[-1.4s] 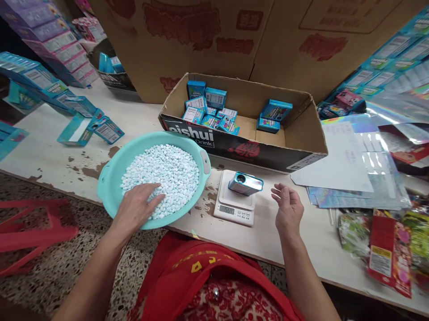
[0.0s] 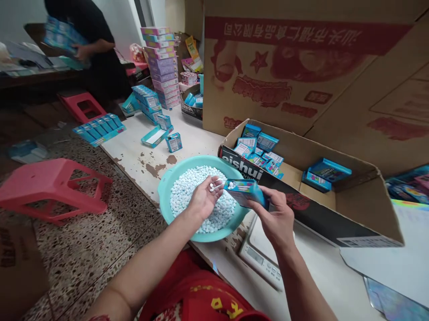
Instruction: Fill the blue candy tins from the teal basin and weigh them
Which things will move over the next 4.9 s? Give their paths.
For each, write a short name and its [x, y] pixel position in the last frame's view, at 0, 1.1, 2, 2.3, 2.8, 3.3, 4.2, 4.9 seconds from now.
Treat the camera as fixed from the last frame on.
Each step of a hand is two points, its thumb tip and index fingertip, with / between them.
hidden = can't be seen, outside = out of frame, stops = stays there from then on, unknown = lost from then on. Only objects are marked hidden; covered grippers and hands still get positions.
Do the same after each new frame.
small blue candy tin: [246, 192] [286, 234] [286, 234] [286, 234] [286, 234] [286, 234] [292, 238] [165, 144]
left hand: [213, 175]/[217, 178] [208, 206]/[205, 203] [206, 212]/[203, 214] [204, 182]/[201, 186] [281, 218]/[281, 224] [293, 212]/[296, 218] [279, 237]/[294, 231] [168, 141]/[161, 136]
right hand: [250, 201]/[256, 191] [321, 257]/[321, 255] [311, 256]/[308, 254] [318, 265]/[316, 263] [303, 260]/[303, 257] stops

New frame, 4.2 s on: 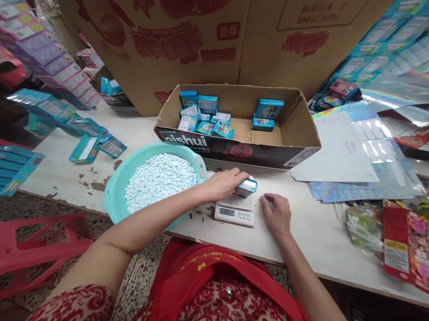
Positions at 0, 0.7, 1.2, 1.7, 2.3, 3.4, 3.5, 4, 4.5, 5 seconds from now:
small blue candy tin: [245, 186] [83, 158] [100, 159] [100, 163] stops
small blue candy tin: [223, 131] [223, 131] [219, 133] [216, 113] [179, 169] [154, 176] [154, 180] [156, 184] [155, 179] [158, 176]
left hand: [235, 191]/[246, 180] [81, 153]/[71, 151] [96, 155]/[75, 154] [180, 165]/[178, 162] [159, 176]/[158, 178] [119, 148]/[125, 155] [119, 149]/[125, 160] [120, 149]/[135, 158] [124, 148]/[135, 155] [119, 153]/[130, 158]

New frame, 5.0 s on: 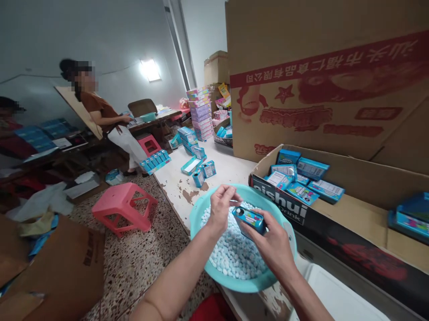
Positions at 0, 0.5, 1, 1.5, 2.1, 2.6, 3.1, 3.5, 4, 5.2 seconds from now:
small blue candy tin: [249, 219] [260, 221] [253, 227] [243, 226] [246, 225] [256, 230] [250, 228] [257, 229] [365, 304] [367, 304]
large blue tin: [416, 206] [416, 206] [416, 206] [416, 206] [416, 206] [416, 206] [416, 206] [416, 206] hidden outside
left hand: [234, 186]/[234, 192] [244, 239]/[241, 229] [231, 191]/[227, 194] [235, 187]/[229, 192] [244, 188]/[233, 191] [236, 185]/[227, 195] [246, 198]/[242, 209] [237, 194]/[233, 204] [233, 252]/[250, 246] [237, 236]/[237, 230]
right hand: [242, 220]/[247, 212] [257, 223]/[261, 214] [246, 230]/[251, 220] [237, 230]/[241, 218] [242, 228]/[243, 216] [252, 235]/[257, 224] [245, 232]/[249, 222] [251, 236]/[258, 225] [355, 301]/[365, 291] outside

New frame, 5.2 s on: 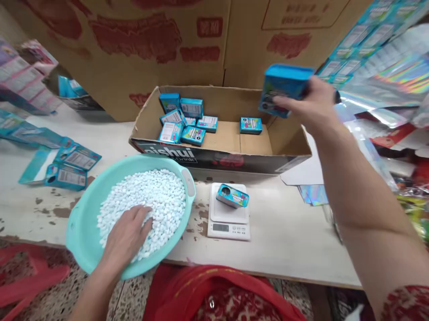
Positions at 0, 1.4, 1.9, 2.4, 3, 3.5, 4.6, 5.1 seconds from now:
small blue candy tin: [233, 197] [233, 197] [233, 197] [233, 197] [233, 197] [216, 200] [225, 204] [236, 201]
large blue tin: [285, 90] [280, 203] stops
right hand: [288, 94]/[289, 93] [292, 216]/[332, 210] unknown

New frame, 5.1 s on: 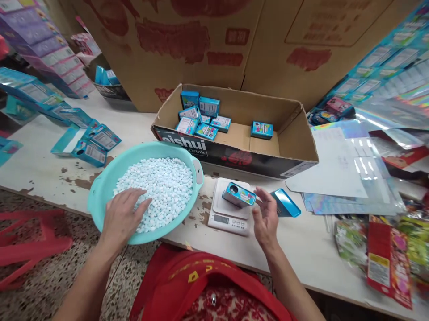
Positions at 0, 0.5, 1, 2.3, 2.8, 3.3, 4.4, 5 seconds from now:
small blue candy tin: [239, 195] [239, 195] [239, 195] [168, 191] [168, 192] [169, 193] [243, 198] [243, 197]
left hand: [149, 199]/[147, 193] [148, 198]/[148, 194] [153, 204]/[155, 202] [122, 147]/[131, 167] [131, 148]/[133, 166] [143, 149]/[144, 164] [151, 207]/[150, 201] [154, 207]/[151, 203]
right hand: [253, 207]/[259, 189] [265, 209]/[263, 198] [262, 209]/[259, 199] [163, 200]/[168, 187] [163, 201]/[168, 187] [163, 201]/[168, 188] [239, 203]/[248, 190] [266, 215]/[265, 197]

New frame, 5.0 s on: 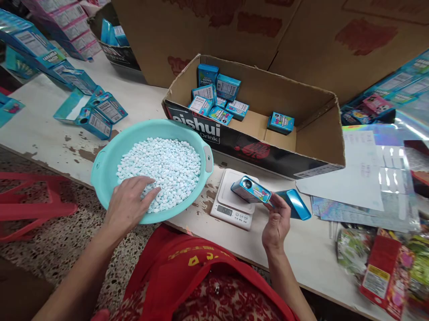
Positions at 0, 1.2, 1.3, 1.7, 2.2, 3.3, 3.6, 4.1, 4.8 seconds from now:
small blue candy tin: [251, 191] [199, 166] [185, 166] [186, 164] [249, 183] [249, 190] [249, 190] [249, 190] [231, 173]
left hand: [158, 189]/[155, 184] [149, 144]/[172, 143] [156, 148]/[171, 145] [157, 154]/[167, 152] [150, 181]/[151, 169] [156, 187]/[158, 182] [157, 187]/[159, 182] [164, 190]/[163, 182] [153, 157]/[169, 158]
right hand: [275, 213]/[274, 194] [208, 172]/[206, 159] [192, 171]/[188, 159] [192, 169]/[188, 157] [248, 193]/[257, 184] [218, 234]/[216, 230] [227, 239]/[226, 234] [235, 240]/[235, 236] [229, 183]/[238, 169]

